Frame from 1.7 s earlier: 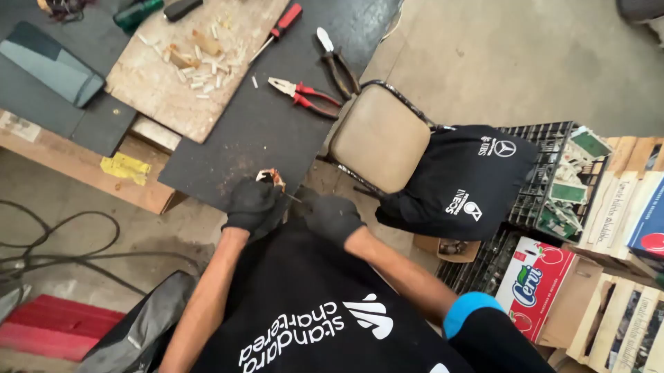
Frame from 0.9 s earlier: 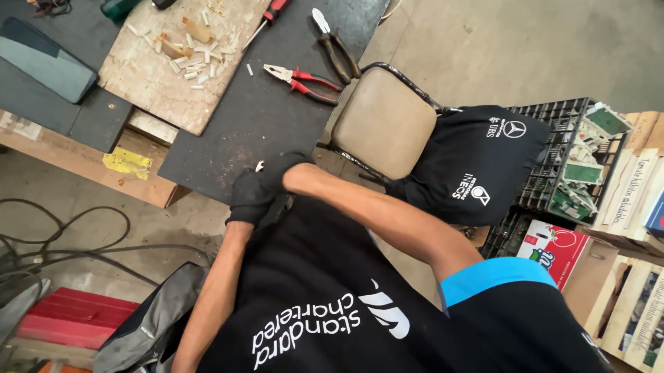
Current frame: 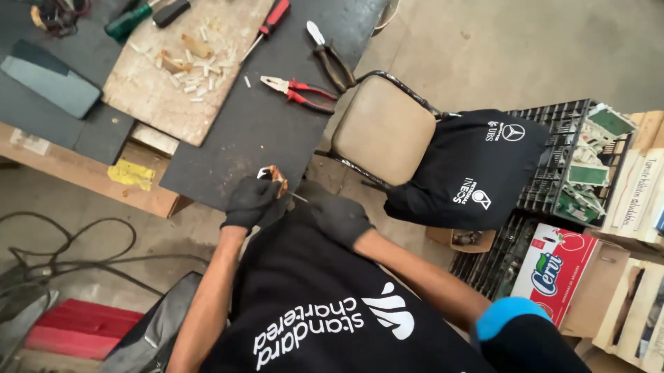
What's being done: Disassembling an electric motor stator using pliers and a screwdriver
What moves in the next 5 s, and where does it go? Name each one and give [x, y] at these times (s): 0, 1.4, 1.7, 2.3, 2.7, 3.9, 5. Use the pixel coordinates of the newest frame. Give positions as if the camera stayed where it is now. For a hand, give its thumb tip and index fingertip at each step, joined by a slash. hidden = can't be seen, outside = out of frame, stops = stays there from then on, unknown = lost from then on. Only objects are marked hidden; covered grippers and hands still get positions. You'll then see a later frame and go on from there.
motor stator with copper winding: [273, 178] [312, 188] [316, 188] [318, 181] [318, 180] [313, 186] [305, 186]
long red-handled screwdriver: [302, 199] [331, 210] [330, 211] [328, 214] [332, 204] [310, 203] [344, 217]
left hand: [277, 182]/[274, 195] [302, 170]/[299, 185] [310, 148]/[274, 134] [306, 152]/[277, 129] [306, 149]/[279, 129] [303, 152]/[278, 134] [302, 149]/[285, 129]
right hand: [306, 208]/[306, 203] [334, 218]/[340, 225] [342, 205]/[345, 219] [333, 220]/[340, 219] [340, 208]/[345, 205] [309, 196]/[312, 199] [350, 222]/[345, 233]

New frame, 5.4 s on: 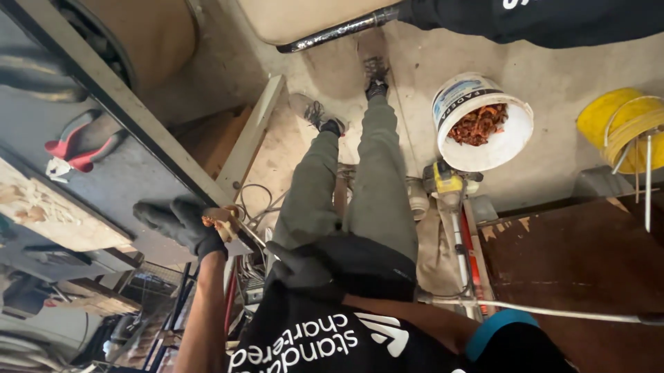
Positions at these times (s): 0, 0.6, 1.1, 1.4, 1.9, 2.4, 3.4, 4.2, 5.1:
motor stator with copper winding: [222, 222] [225, 219] [222, 220] [221, 219] [218, 223] [209, 226] [234, 215] [191, 223] [177, 235]
long red-handled screwdriver: [261, 243] [268, 229] [274, 209] [279, 224] [273, 192] [275, 187] [252, 201] [118, 256] [66, 215]
left hand: [173, 200]/[137, 203] [176, 206]/[144, 208] [171, 205]/[137, 205] [164, 206]/[131, 205] [180, 211]/[133, 214] [178, 218]/[130, 216] [189, 201]/[154, 203] [213, 221]/[179, 221] [170, 249]/[183, 238]
right hand: [275, 265]/[268, 246] [277, 238]/[274, 234] [300, 215]/[292, 225] [287, 234]/[306, 233] [285, 196]/[296, 187] [291, 184]/[304, 175] [253, 202]/[267, 196] [149, 253]/[151, 220] [92, 200]/[69, 190]

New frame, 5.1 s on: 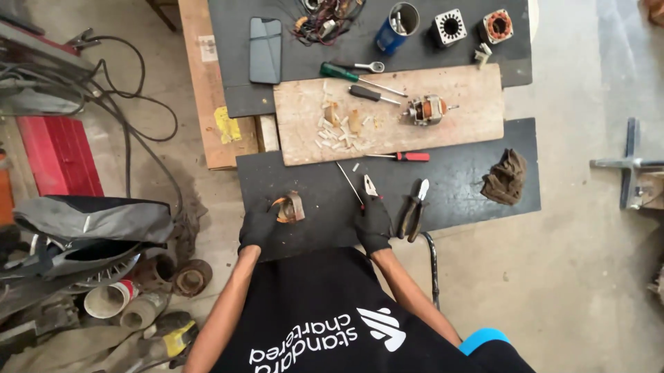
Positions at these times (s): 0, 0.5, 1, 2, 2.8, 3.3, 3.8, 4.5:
motor stator with copper winding: [289, 208] [285, 205] [284, 201] [286, 210] [265, 215] [250, 216] [234, 229] [240, 207]
long red-handled screwdriver: [355, 192] [308, 190] [308, 190] [326, 199] [355, 201] [332, 214] [296, 266] [290, 268]
left hand: [280, 199]/[276, 200] [283, 199]/[278, 199] [280, 193]/[273, 192] [275, 192]/[265, 192] [267, 216]/[262, 204] [239, 230]/[255, 216] [229, 210]/[236, 217] [236, 158]/[242, 155]
right hand: [357, 210]/[360, 189] [277, 209]/[292, 207] [273, 206]/[284, 205] [326, 221]/[336, 216] [353, 219]/[354, 215] [347, 232]/[348, 219] [327, 283]/[316, 260] [320, 273]/[315, 246]

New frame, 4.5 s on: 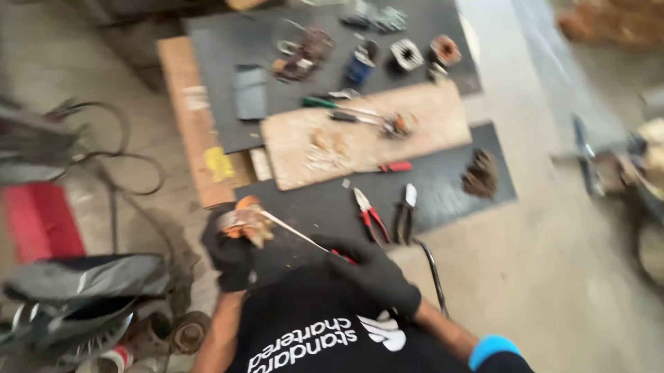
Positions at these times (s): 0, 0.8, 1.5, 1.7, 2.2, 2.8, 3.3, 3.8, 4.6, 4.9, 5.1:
motor stator with copper winding: [247, 222] [245, 212] [225, 201] [235, 213] [246, 229] [246, 226] [270, 247] [269, 284] [283, 307] [289, 290] [280, 293]
long red-handled screwdriver: [314, 243] [319, 244] [348, 206] [334, 204] [304, 214] stops
red-handled combination pliers: [368, 213] [368, 213] [368, 213] [368, 213] [372, 204] [363, 218] [328, 245] [347, 268] [371, 312] [369, 294] [365, 298]
left hand: [239, 175]/[244, 172] [238, 209]/[238, 209] [199, 200]/[220, 193] [211, 210]/[230, 205] [221, 196]/[232, 204] [251, 240]/[278, 259] [273, 245]/[302, 256] [282, 321]/[303, 278] [307, 313]/[290, 287] [313, 313]/[294, 265] [298, 324]/[305, 271]
right hand: [339, 254]/[330, 233] [322, 264]/[305, 236] [340, 228]/[346, 205] [335, 229]/[333, 205] [369, 222]/[362, 203] [351, 263]/[339, 237] [339, 267]/[317, 259] [357, 289]/[347, 272] [384, 333]/[363, 296] [388, 316]/[358, 285] [391, 314]/[366, 307]

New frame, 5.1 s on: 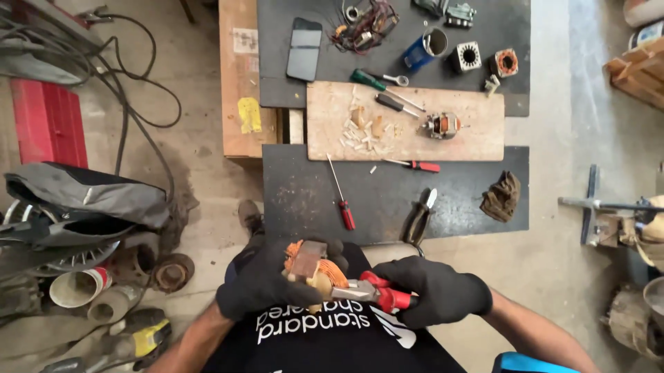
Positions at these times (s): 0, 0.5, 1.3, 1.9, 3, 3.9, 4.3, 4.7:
motor stator with copper winding: [311, 265] [310, 241] [298, 194] [305, 189] [296, 176] [287, 153] [293, 154] [295, 162]
red-handled combination pliers: [372, 291] [363, 264] [342, 225] [345, 233] [329, 228] [322, 213] [327, 206] [341, 216]
left hand: [326, 300]/[337, 251] [304, 238]/[323, 231] [280, 178]/[313, 177] [298, 185]/[294, 181] [293, 179]/[287, 157] [310, 175]/[270, 131] [321, 166]/[278, 136] [305, 174]/[267, 132]
right hand: [408, 313]/[383, 299] [382, 304]/[348, 274] [355, 260]/[342, 196] [341, 264]/[330, 210] [324, 276]/[318, 259] [306, 262]/[298, 223] [304, 242]/[301, 215] [336, 263]/[325, 227]

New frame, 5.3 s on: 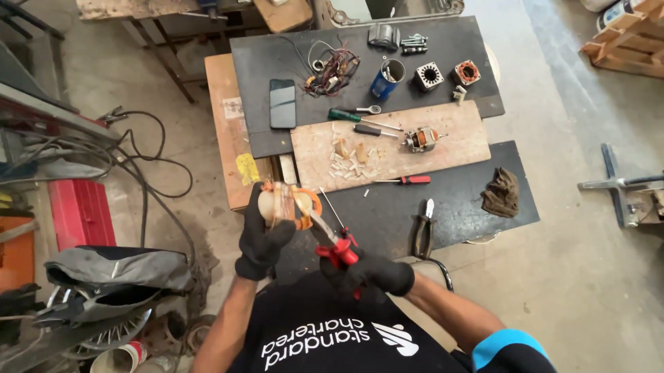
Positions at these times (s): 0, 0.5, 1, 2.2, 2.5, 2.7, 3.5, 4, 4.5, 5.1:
motor stator with copper winding: [287, 205] [292, 225] [295, 225] [277, 242] [285, 243] [293, 242] [284, 232] [282, 224] [304, 248] [335, 242]
red-handled combination pliers: [336, 247] [358, 250] [341, 255] [339, 239] [337, 231] [332, 239] [335, 233] [350, 226] [340, 217] [349, 208]
left hand: [300, 219]/[265, 187] [302, 257]/[290, 210] [306, 242]/[284, 208] [295, 262]/[259, 219] [286, 257]/[252, 220] [289, 251]/[257, 217] [306, 245]/[282, 221] [269, 228]/[274, 215] [318, 251]/[297, 218] [348, 257]/[329, 223]
right hand: [338, 292]/[329, 270] [387, 276]/[369, 275] [346, 290]/[332, 273] [351, 261]/[329, 215] [350, 243]/[338, 219] [337, 256]/[334, 233] [344, 250]/[343, 235] [349, 234]/[358, 229] [331, 233]/[333, 219] [344, 230]/[338, 221]

